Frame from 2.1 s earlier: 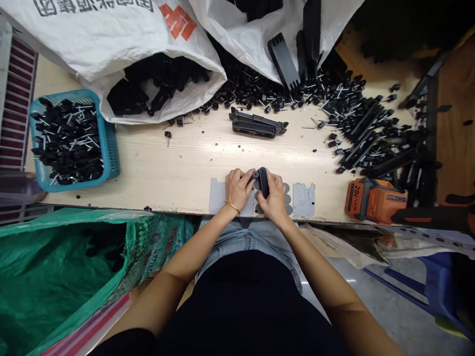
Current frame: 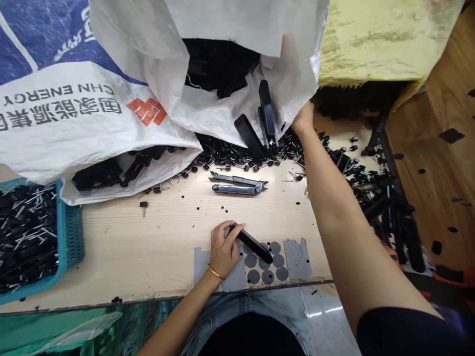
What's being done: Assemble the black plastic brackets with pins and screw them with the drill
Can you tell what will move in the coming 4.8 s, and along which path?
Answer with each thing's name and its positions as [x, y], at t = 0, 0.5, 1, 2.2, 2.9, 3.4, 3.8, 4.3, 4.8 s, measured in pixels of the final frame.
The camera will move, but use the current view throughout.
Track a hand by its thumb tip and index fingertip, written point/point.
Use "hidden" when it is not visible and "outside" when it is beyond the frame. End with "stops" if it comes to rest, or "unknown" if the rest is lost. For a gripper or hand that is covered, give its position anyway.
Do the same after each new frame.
black plastic channel bracket: [254, 245] [254, 246] [239, 234] [248, 266] [252, 276] [250, 291] [250, 282] [236, 245] [229, 243]
black ball-end arm: hidden hidden [227, 274] [265, 317] [264, 332] [255, 333] [247, 335] [227, 294] [212, 262]
black forked arm: hidden [322, 173] [294, 175] [280, 225] [285, 236] [270, 243] [278, 240] [267, 247] [277, 242]
black-knobbed metal pin: [144, 207] [144, 207] [144, 207] [144, 207] [144, 207] [144, 207] [144, 207] [144, 207] [162, 220]
left hand: [231, 239]/[244, 225] [247, 247]/[259, 236] [234, 239]/[234, 235] [254, 272]/[254, 258] [255, 282]/[254, 266] [249, 293]/[251, 276] [244, 286]/[248, 269] [235, 245]/[247, 232] [175, 208]/[168, 203]
right hand: [290, 96]/[286, 102] [337, 183]/[338, 176] [292, 192]/[299, 193] [264, 245]/[263, 258] [271, 259]/[275, 273] [254, 256]/[253, 277] [259, 251]/[253, 270] [273, 255]/[275, 261] [286, 192]/[282, 187]

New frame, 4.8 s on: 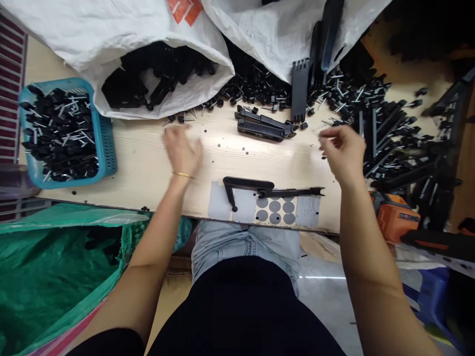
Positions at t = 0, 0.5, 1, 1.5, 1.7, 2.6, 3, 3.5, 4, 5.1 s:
black plastic channel bracket: [249, 184] [249, 184] [248, 183] [249, 183] [250, 182] [253, 180] [249, 196] [243, 242] [278, 214] [258, 150]
black forked arm: [295, 192] [285, 193] [292, 191] [299, 194] [300, 195] [305, 191] [296, 208] [271, 245] [306, 218] hidden
black-knobbed metal pin: [188, 149] [209, 163] [217, 174] [218, 175] [220, 177] hidden hidden hidden hidden hidden
black-knobbed metal pin: [327, 138] [277, 187] [271, 188] hidden hidden hidden hidden hidden hidden hidden
left hand: [202, 139]/[196, 131] [216, 166]/[210, 157] [223, 174]/[218, 167] [224, 176]/[219, 168] [226, 175]/[223, 169] [228, 193]/[241, 175] [244, 200]/[256, 185] [255, 287]/[258, 236] [291, 235]/[306, 182] [208, 151]/[198, 144]
right hand: [321, 140]/[318, 134] [287, 187]/[273, 187] [277, 188]/[274, 194] [271, 200]/[269, 180] [273, 198]/[270, 181] [274, 194]/[269, 177] [263, 211]/[261, 198] [256, 284]/[279, 268] [269, 168]/[263, 158] [298, 184]/[302, 180]

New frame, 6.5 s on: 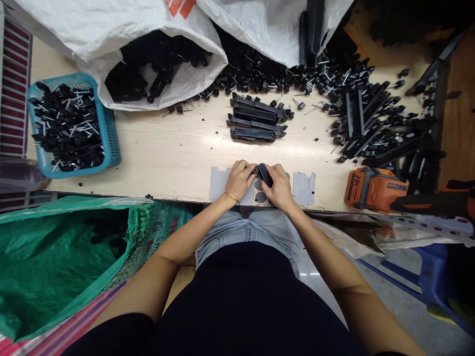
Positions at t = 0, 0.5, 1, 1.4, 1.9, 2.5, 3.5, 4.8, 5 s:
black plastic channel bracket: [265, 175] [266, 173] [265, 172] [265, 173] [264, 174] [265, 176] [263, 176] [270, 180] [274, 186]
black forked arm: hidden hidden hidden hidden hidden hidden hidden [416, 33] [383, 92]
left hand: [256, 172]/[257, 165] [256, 172]/[254, 167] [256, 170]/[255, 169] [257, 173]/[255, 168] [255, 174]/[255, 165] [256, 170]/[257, 162] [259, 169]/[262, 162] [255, 170]/[259, 158] [265, 179]/[278, 170]
right hand: [262, 180]/[259, 166] [262, 180]/[259, 166] [262, 180]/[258, 167] [262, 180]/[258, 167] [262, 180]/[259, 167] [262, 180]/[258, 166] [263, 181]/[260, 165] [392, 73]/[387, 69] [362, 131]/[381, 112]

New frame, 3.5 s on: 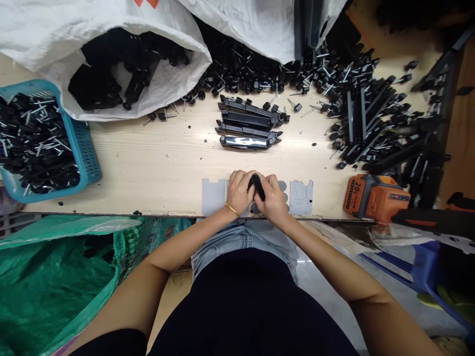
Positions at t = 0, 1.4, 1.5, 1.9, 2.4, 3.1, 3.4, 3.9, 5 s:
black plastic channel bracket: [258, 186] [265, 191] [269, 198] [266, 184] [252, 196] [255, 202] [254, 205] [255, 207] [263, 215]
black ball-end arm: hidden hidden hidden [243, 210] [259, 232] [259, 242] [259, 245] [260, 247] [267, 254]
black forked arm: hidden [445, 1] [408, 86] [317, 183] [276, 187] [294, 194] [289, 195] [299, 200] [293, 188]
left hand: [253, 180]/[256, 171] [249, 181]/[253, 167] [260, 191]/[273, 181] [263, 187]/[264, 183] [271, 200]/[262, 193] [264, 212]/[261, 202] [262, 215]/[260, 203] [262, 215]/[258, 201] [259, 220]/[259, 206]
right hand: [258, 191]/[254, 175] [403, 70]/[397, 65] [366, 144]/[389, 121] [310, 203]/[317, 197] [267, 204]/[268, 195] [273, 179]/[274, 199] [271, 184]/[274, 201] [273, 185]/[277, 202] [268, 189]/[268, 203]

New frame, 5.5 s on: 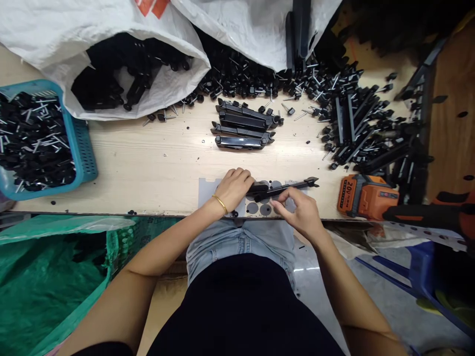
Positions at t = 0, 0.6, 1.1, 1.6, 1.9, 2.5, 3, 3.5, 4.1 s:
black plastic channel bracket: [254, 189] [255, 190] [244, 184] [244, 184] [244, 184] [244, 184] [240, 184] [245, 184] [245, 182]
black ball-end arm: [234, 212] [235, 212] [229, 198] stops
black forked arm: [291, 187] [297, 182] [279, 188] [279, 188] [279, 188] [279, 188] [276, 192] [286, 195] [289, 196]
black-knobbed metal pin: hidden hidden [288, 101] [285, 100] [287, 106] [279, 179] [264, 182] hidden hidden
black-knobbed metal pin: hidden hidden hidden hidden hidden [206, 170] [211, 183] [216, 182] [221, 180]
left hand: [248, 185]/[253, 182] [250, 187]/[256, 184] [215, 147]/[225, 140] [166, 95]/[167, 84] [195, 101]/[203, 98] [205, 174]/[209, 167] [208, 184]/[216, 180] [221, 186]/[225, 182] [221, 184]/[227, 177]
right hand: [271, 202]/[278, 203] [260, 199]/[261, 183] [291, 111]/[287, 110] [285, 105]/[283, 99] [286, 112]/[285, 104] [279, 184]/[272, 176] [264, 187]/[259, 177] [265, 195]/[266, 180] [265, 192]/[261, 174]

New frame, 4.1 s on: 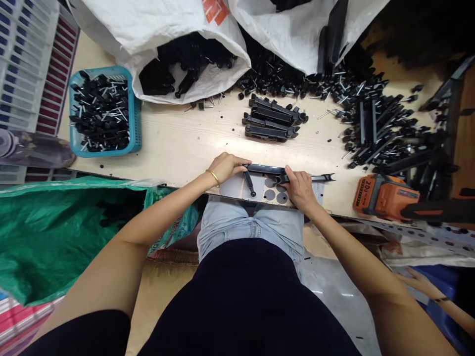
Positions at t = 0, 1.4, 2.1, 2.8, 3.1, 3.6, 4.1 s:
black plastic channel bracket: [266, 170] [279, 170] [272, 166] [268, 210] [263, 239] [244, 271] [267, 235]
black ball-end arm: [249, 183] [264, 175] hidden hidden hidden hidden hidden
black forked arm: [312, 178] [332, 200] [316, 195] [293, 228] [296, 281] hidden [308, 286]
left hand: [244, 169]/[250, 163] [260, 199]/[273, 190] [264, 181]/[260, 178] [263, 208]/[283, 195] [255, 248]/[282, 222] [256, 329]/[257, 252] [280, 261]/[284, 233]
right hand: [283, 182]/[282, 165] [298, 186]/[300, 164] [273, 174]/[263, 154] [296, 225]/[296, 216] [288, 261]/[305, 251] [267, 307]/[271, 291] [259, 214]/[250, 199]

